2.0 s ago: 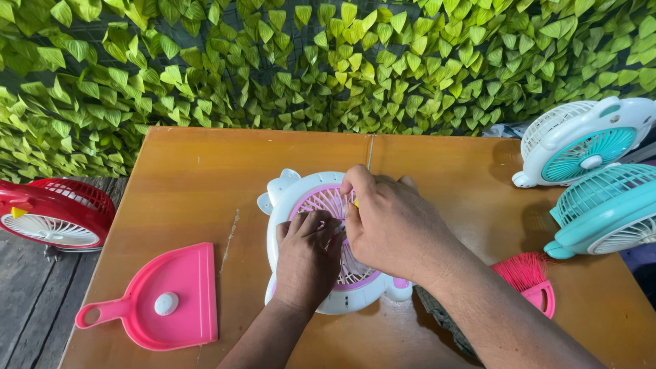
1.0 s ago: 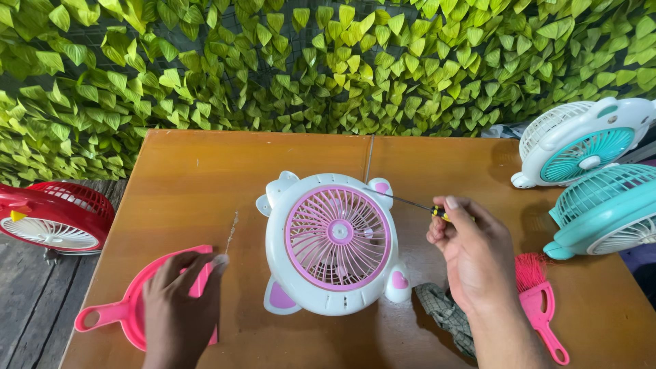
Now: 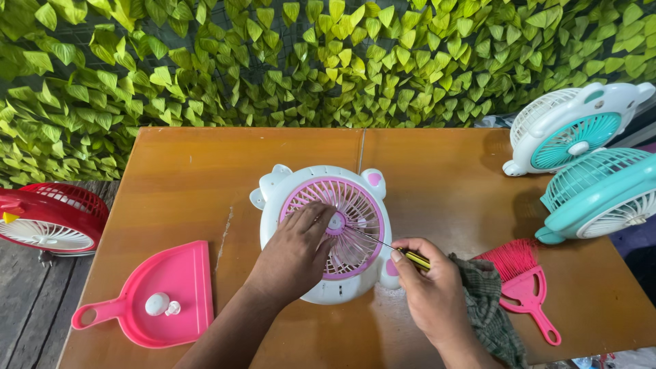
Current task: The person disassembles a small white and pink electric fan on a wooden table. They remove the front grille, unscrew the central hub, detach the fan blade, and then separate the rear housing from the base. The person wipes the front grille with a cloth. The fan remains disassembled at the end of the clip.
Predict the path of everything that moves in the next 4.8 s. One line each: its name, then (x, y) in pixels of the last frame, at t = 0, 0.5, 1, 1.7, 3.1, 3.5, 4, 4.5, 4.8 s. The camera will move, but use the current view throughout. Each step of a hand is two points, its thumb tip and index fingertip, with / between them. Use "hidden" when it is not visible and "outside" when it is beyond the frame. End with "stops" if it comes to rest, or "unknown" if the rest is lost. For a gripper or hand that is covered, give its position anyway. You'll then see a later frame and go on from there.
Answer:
round pink front grille: (333, 225) (333, 225) (333, 225) (333, 225) (335, 222) (332, 210) (331, 245) (428, 193) (438, 203)
yellow and black screwdriver: (404, 253) (397, 243) (389, 237) (443, 261) (411, 237) (420, 227) (444, 288) (463, 258) (459, 255)
small white plastic ring: (336, 220) (330, 222) (330, 217) (186, 313) (175, 315) stops
left hand: (330, 241)/(332, 207) (329, 241)/(329, 214) (335, 225)/(324, 206) (190, 316)/(173, 303) (306, 260)/(290, 222) (306, 244)/(279, 208) (306, 256)/(281, 232) (331, 242)/(317, 209) (333, 251)/(323, 217)
right hand: (393, 256)/(391, 251) (391, 242)/(384, 242) (398, 239)/(389, 239) (457, 268)/(448, 263) (402, 227)/(395, 240) (431, 216)/(423, 228) (438, 221)/(424, 216) (462, 213)/(464, 221) (461, 212)/(463, 219)

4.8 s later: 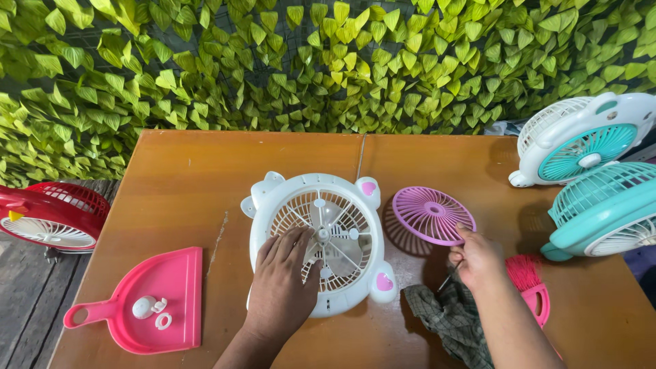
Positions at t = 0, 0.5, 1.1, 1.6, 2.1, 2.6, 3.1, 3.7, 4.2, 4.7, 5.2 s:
white and pink animal-shaped fan body: (318, 243) (316, 244) (317, 245) (315, 245) (317, 245) (317, 246) (315, 247) (309, 247) stops
round pink front grille: (434, 214) (426, 206) (415, 204) stops
yellow and black screwdriver: (455, 269) (458, 249) (464, 214) (389, 232) (388, 233) (386, 235) (353, 234) hidden hidden hidden hidden
left hand: (319, 264)/(309, 230) (314, 254)/(313, 225) (315, 262)/(315, 229) (313, 259)/(313, 225) (307, 263)/(313, 226) (308, 264)/(313, 226) (306, 269)/(311, 228) (304, 267)/(309, 230) (309, 264)/(311, 241) (310, 256)/(311, 240) (303, 249)/(311, 243)
right hand: (458, 224)/(460, 231) (445, 222)/(445, 245) (488, 198)/(468, 213) (388, 227)/(382, 232) (383, 229)/(377, 233) (382, 230)/(376, 233) (347, 239)/(352, 233) (312, 234)/(318, 196) (318, 229)/(331, 212) (304, 229)/(329, 221) (305, 232)/(318, 211)

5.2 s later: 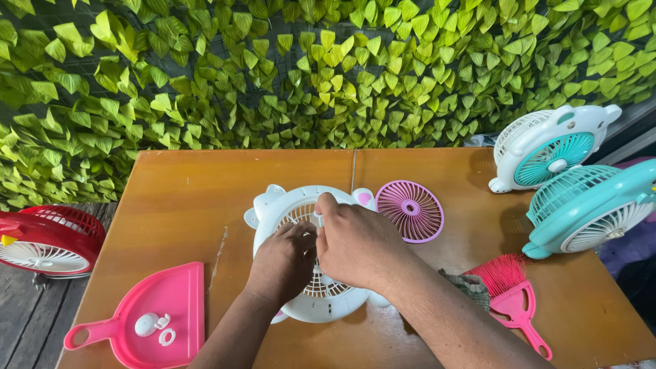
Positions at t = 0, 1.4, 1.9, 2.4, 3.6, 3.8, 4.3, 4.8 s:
yellow and black screwdriver: hidden (378, 226) (430, 233) (378, 205) (354, 210) (337, 209) hidden hidden
left hand: (311, 251)/(318, 244) (317, 252)/(318, 233) (324, 254)/(319, 251) (335, 250)/(320, 243) (329, 252)/(320, 243) (328, 254)/(319, 244) (326, 259)/(316, 244) (325, 259)/(314, 238)
right hand: (318, 229)/(327, 211) (373, 226)/(376, 221) (425, 226)/(424, 225) (369, 205)/(369, 208) (349, 212)/(353, 208) (333, 211)/(334, 207) (331, 216)/(330, 216) (337, 220)/(324, 206)

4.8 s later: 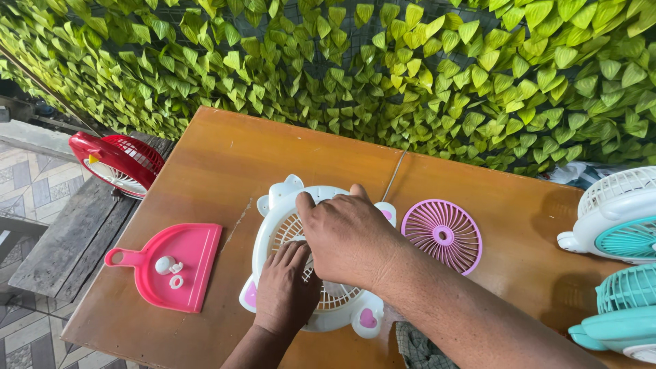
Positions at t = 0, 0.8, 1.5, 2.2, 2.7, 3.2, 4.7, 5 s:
yellow and black screwdriver: hidden hidden hidden hidden hidden hidden (456, 252) (485, 286)
off-white plastic hub piece: hidden hidden hidden hidden hidden hidden (241, 237) (175, 252)
left hand: (317, 271)/(312, 245) (324, 264)/(314, 240) (324, 269)/(313, 239) (322, 269)/(312, 240) (320, 269)/(312, 241) (323, 268)/(315, 245) (249, 244)/(232, 235) (183, 250)/(167, 245)
right hand: (330, 242)/(321, 221) (318, 233)/(324, 225) (330, 242)/(316, 220) (331, 246)/(320, 228) (328, 244)/(323, 227) (322, 232)/(327, 223) (465, 247)/(453, 253) (504, 279)/(489, 285)

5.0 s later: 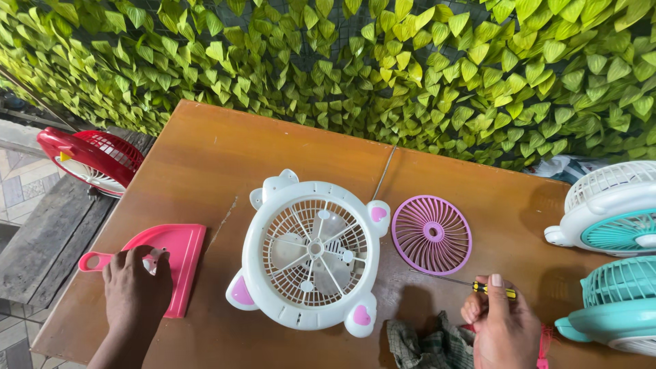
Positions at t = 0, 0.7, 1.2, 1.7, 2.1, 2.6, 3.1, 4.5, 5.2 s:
white and pink animal-shaped fan body: (312, 254) (312, 254) (312, 247) (313, 249) (316, 247) (314, 248) (289, 227) (311, 242) (306, 251)
yellow and black screwdriver: (478, 287) (462, 299) (438, 301) (440, 305) stops
left hand: (166, 253)/(149, 249) (220, 282)/(216, 273) (251, 289)/(263, 290) (254, 285)/(249, 271) (244, 287)/(254, 279) (248, 292)/(256, 300) (183, 238)/(231, 239) (251, 269)/(250, 263) (240, 328)/(241, 325)
right hand: (496, 279)/(481, 284) (472, 293)/(463, 294) (437, 308)/(442, 294) (422, 246)/(420, 239) (376, 200)/(366, 202) (370, 205)/(366, 203) (341, 245)/(344, 210) (354, 297)/(364, 268) (351, 367)/(353, 356)

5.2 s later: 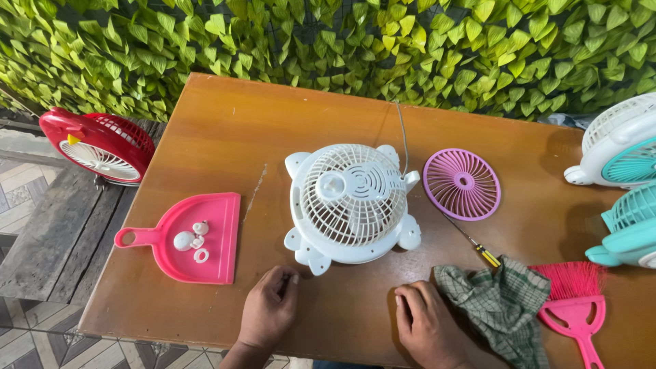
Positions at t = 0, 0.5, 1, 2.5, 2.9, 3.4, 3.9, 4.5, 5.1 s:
white and pink animal-shaped fan body: (348, 203) (348, 203) (348, 203) (344, 201) (346, 189) stops
yellow and black screwdriver: (479, 247) (479, 247) (477, 253) (425, 230) (430, 224) (430, 227) stops
left hand: (294, 278)/(293, 277) (295, 286)/(292, 285) (293, 284)/(289, 285) (297, 250)/(295, 242) (298, 237)/(296, 225) (300, 236)/(298, 225) (299, 238)/(298, 228) (292, 240)/(293, 220) (292, 241)/(294, 223)
right hand: (400, 301)/(401, 290) (399, 303)/(403, 290) (479, 264)/(492, 252) (408, 234)/(404, 230) (411, 224)/(407, 218) (412, 225)/(410, 221) (407, 238)/(408, 222) stops

